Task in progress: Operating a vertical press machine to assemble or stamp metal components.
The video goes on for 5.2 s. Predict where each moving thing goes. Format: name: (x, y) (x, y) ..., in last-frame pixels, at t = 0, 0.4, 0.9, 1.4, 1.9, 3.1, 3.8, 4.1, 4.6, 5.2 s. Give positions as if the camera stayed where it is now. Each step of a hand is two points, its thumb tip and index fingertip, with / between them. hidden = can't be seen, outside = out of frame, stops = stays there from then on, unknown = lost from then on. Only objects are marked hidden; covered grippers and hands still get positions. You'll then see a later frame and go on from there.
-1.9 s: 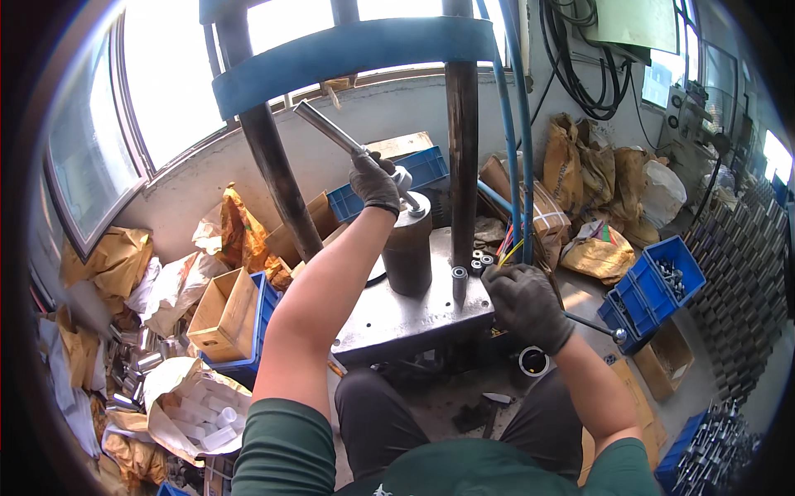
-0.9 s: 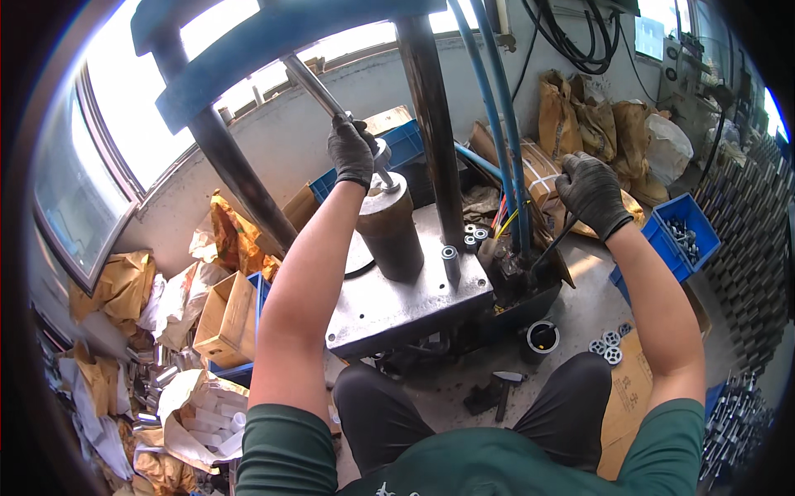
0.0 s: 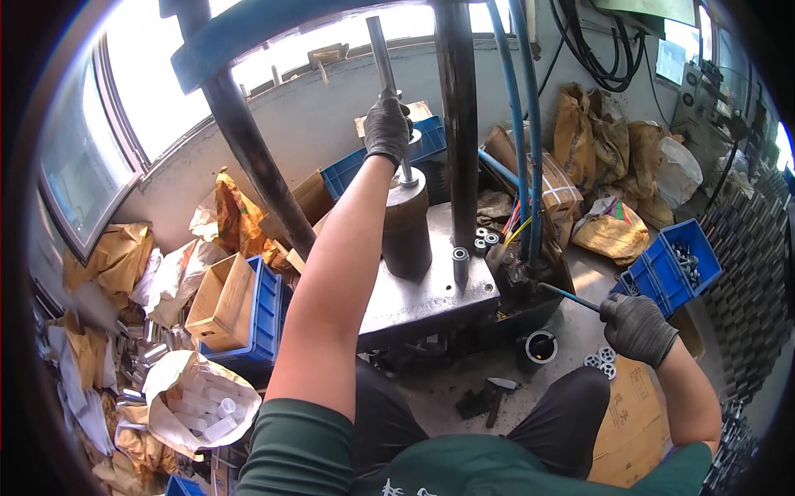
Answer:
steel sleeve tube: (380, 55) (381, 55) (380, 55) (381, 58) (382, 59) (383, 62) (384, 68) stops
blue press lever with ball knob: (578, 299) (575, 318) (576, 316) (574, 310) (573, 273) (573, 317) (571, 313) (573, 313) (572, 317) (569, 255)
right hand: (609, 327)/(608, 322) (597, 377)/(597, 370) (595, 374)/(593, 364) (599, 347)/(596, 335) (596, 230)/(599, 194) (594, 374)/(589, 365) (596, 365)/(593, 358) (597, 367)/(593, 359) (596, 375)/(591, 368) (587, 184)/(589, 181)

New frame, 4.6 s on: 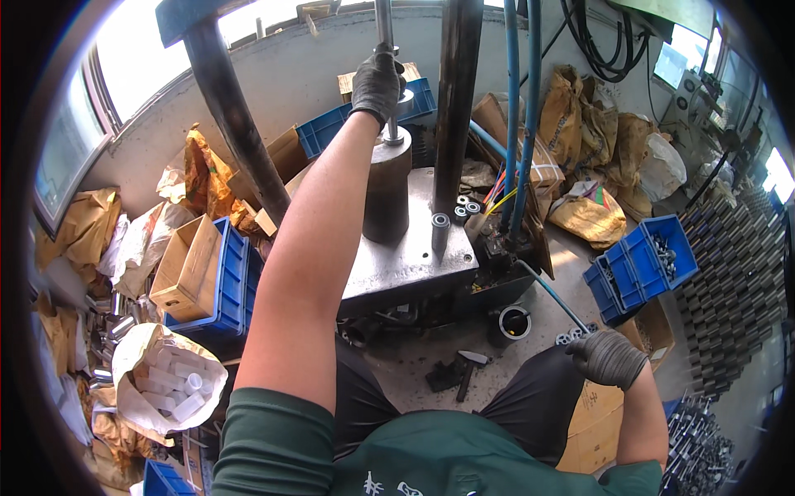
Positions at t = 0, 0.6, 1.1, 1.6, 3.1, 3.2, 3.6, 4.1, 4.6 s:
steel shaft assembly with rotor and bearings: (391, 102) (390, 99) (391, 255) (386, 273) (622, 419) (615, 424) outside outside hidden
steel sleeve tube: (384, 22) (378, 20) (287, 210) (356, 235) (348, 252) stops
blue press lever with ball knob: (554, 295) (558, 232) (560, 237) (569, 279) stops
left hand: (384, 41)/(399, 69) (379, 45)/(401, 70) (328, 223)/(370, 225) (396, 272)/(399, 268) (440, 346)/(441, 344) (437, 348)/(439, 346) (421, 354)/(422, 353) (433, 347)/(433, 346) (286, 343)/(286, 335)
right hand: (577, 356)/(572, 349) (583, 162)/(585, 159) (585, 173)/(588, 173) (616, 269)/(626, 253) (613, 424)/(605, 410) (606, 431)/(599, 421) outside (569, 479)/(571, 477) (560, 335)/(558, 326)

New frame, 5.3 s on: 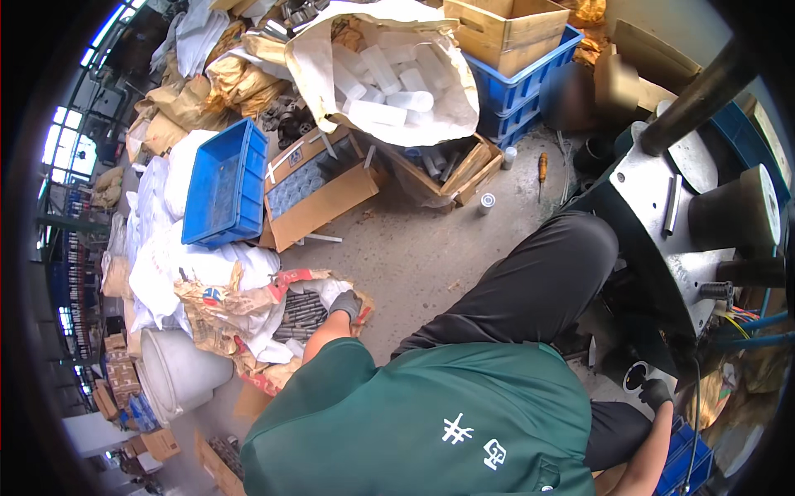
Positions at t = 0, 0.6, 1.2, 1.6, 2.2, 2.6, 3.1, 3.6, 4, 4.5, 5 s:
stepped steel shaft: hidden hidden hidden hidden hidden hidden hidden hidden hidden (285, 259) (631, 161)
left hand: (358, 300)/(352, 299) (323, 309)/(315, 306) (344, 300)/(338, 298) (344, 303)/(338, 300) (339, 305)/(333, 302) (328, 315)/(322, 313) (314, 324)/(309, 322) (301, 323)/(296, 321) (298, 321)/(293, 320) (279, 247)/(274, 245) (609, 116)/(604, 108)
right hand: (639, 396)/(640, 388) (652, 401)/(653, 393) (652, 406)/(655, 397) (645, 409)/(649, 401) (643, 396)/(643, 390) (640, 406)/(641, 399) (641, 404)/(642, 397) (643, 395)/(644, 388) (642, 402)/(643, 395) (709, 316)/(722, 307) (713, 282)/(719, 277)

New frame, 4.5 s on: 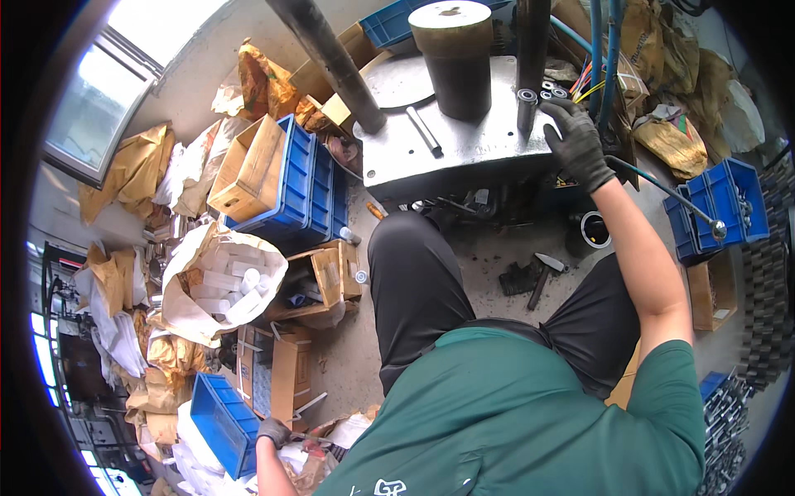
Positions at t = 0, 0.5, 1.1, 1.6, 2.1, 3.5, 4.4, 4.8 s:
stepped steel shaft: (302, 436) (311, 190) (455, 92) (540, 142) (555, 145) (675, 299) (660, 261) (653, 267)
small ball bearing: (527, 95) (521, 102) (556, 100) (580, 97) (594, 108) hidden hidden hidden
left hand: (290, 432)/(287, 434) (259, 206)/(256, 205) (469, 97)/(460, 84) (520, 172)/(515, 167) (527, 182)/(523, 171) (500, 154)/(498, 149) (488, 156)/(490, 150) (493, 158)/(495, 152)
right hand: (550, 129)/(546, 110) (522, 110)/(520, 101) (555, 106)/(554, 95) (589, 105)/(581, 87) (605, 113)/(600, 95) (687, 290)/(678, 296) (656, 254)/(659, 258) (643, 273)/(654, 275)

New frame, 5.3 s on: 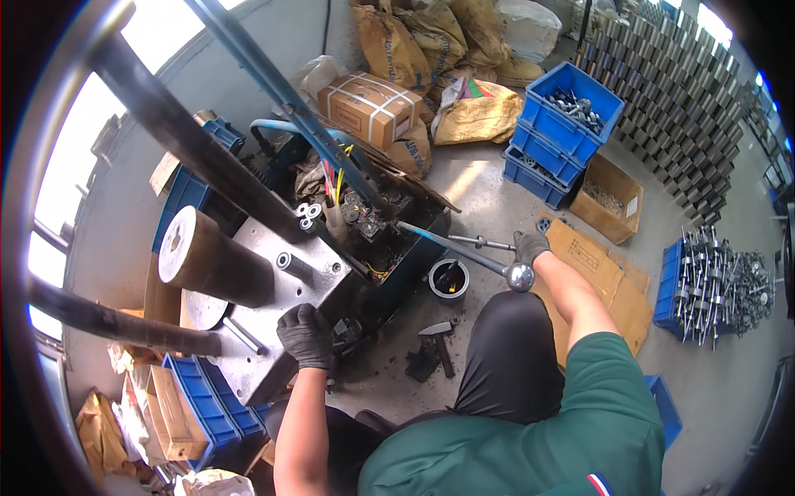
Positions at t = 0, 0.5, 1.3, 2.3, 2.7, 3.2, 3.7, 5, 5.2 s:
steel sleeve tube: (244, 335) (244, 335) (244, 335) (244, 335) (244, 335) (244, 335) (244, 335) (160, 316) (63, 255)
blue press lever with ball knob: (458, 249) (458, 249) (458, 249) (458, 249) (458, 249) (458, 249) (422, 247) (410, 250) (409, 252)
stepped steel shaft: (489, 244) (459, 301) (287, 313) (330, 373) (392, 411) (255, 391) (130, 212) (126, 202) (126, 202)
small ball bearing: (479, 242) (449, 305) (282, 315) (336, 382) (397, 423) (246, 400) (115, 201) (116, 192) (116, 192)
round metal rotor with holes: hidden hidden hidden (303, 363) (347, 397) (304, 389) (166, 241) stops
round metal rotor with holes: (516, 273) (491, 322) (288, 320) (290, 320) (285, 325) (279, 330) stops
round metal rotor with holes: (509, 288) (491, 332) (289, 349) hidden hidden (268, 366) stops
left hand: (316, 312)/(309, 306) (302, 321)/(294, 311) (271, 340)/(262, 324) (289, 337)/(287, 321) (285, 336)/(283, 321) (333, 365)/(322, 347) (172, 207)/(171, 210) (180, 311)/(179, 308) (94, 229)/(85, 223)
right hand: (519, 254)/(520, 239) (488, 301)/(478, 283) (307, 333)/(307, 306) (305, 352)/(310, 338) (353, 388)/(347, 363) (324, 390)/(311, 327) (478, 291)/(463, 263) (447, 282)/(439, 253) (442, 285)/(437, 256)

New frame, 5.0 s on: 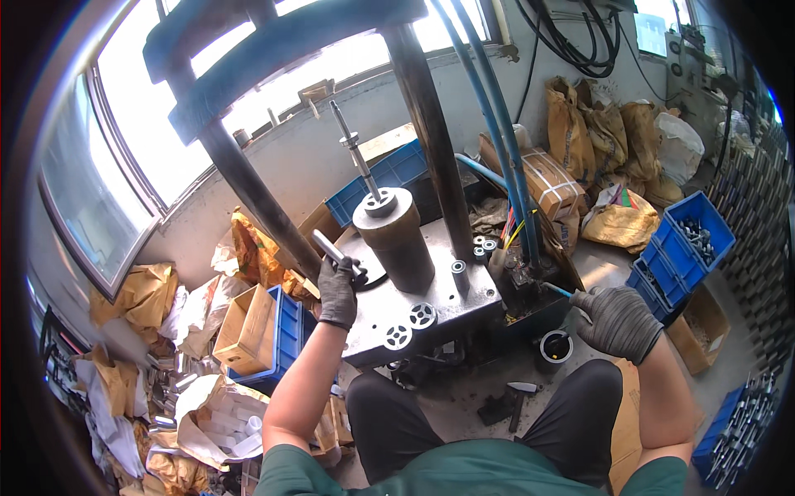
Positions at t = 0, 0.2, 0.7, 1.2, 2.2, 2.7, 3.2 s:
steel sleeve tube: (330, 248) (295, 144) (310, 75) (339, 104) (345, 104) (346, 107) (347, 110)
blue press lever with ball knob: (563, 293) (562, 293) (566, 295) (565, 295) (571, 320) stops
stepped steel shaft: (356, 154) (356, 154) (360, 156) (369, 162) stops
small ball bearing: (350, 140) (350, 140) (354, 143) (361, 142) (367, 133) stops
left hand: (347, 256)/(344, 254) (327, 151)/(318, 141) (343, 92)/(340, 99) (358, 128)/(361, 132) (355, 135)/(364, 130) stops
right hand: (580, 320)/(580, 302) (576, 321)/(578, 303) (580, 321)/(582, 307) (581, 327)/(582, 312) (589, 380)/(596, 375) (589, 376)/(598, 372) (591, 368)/(599, 364)

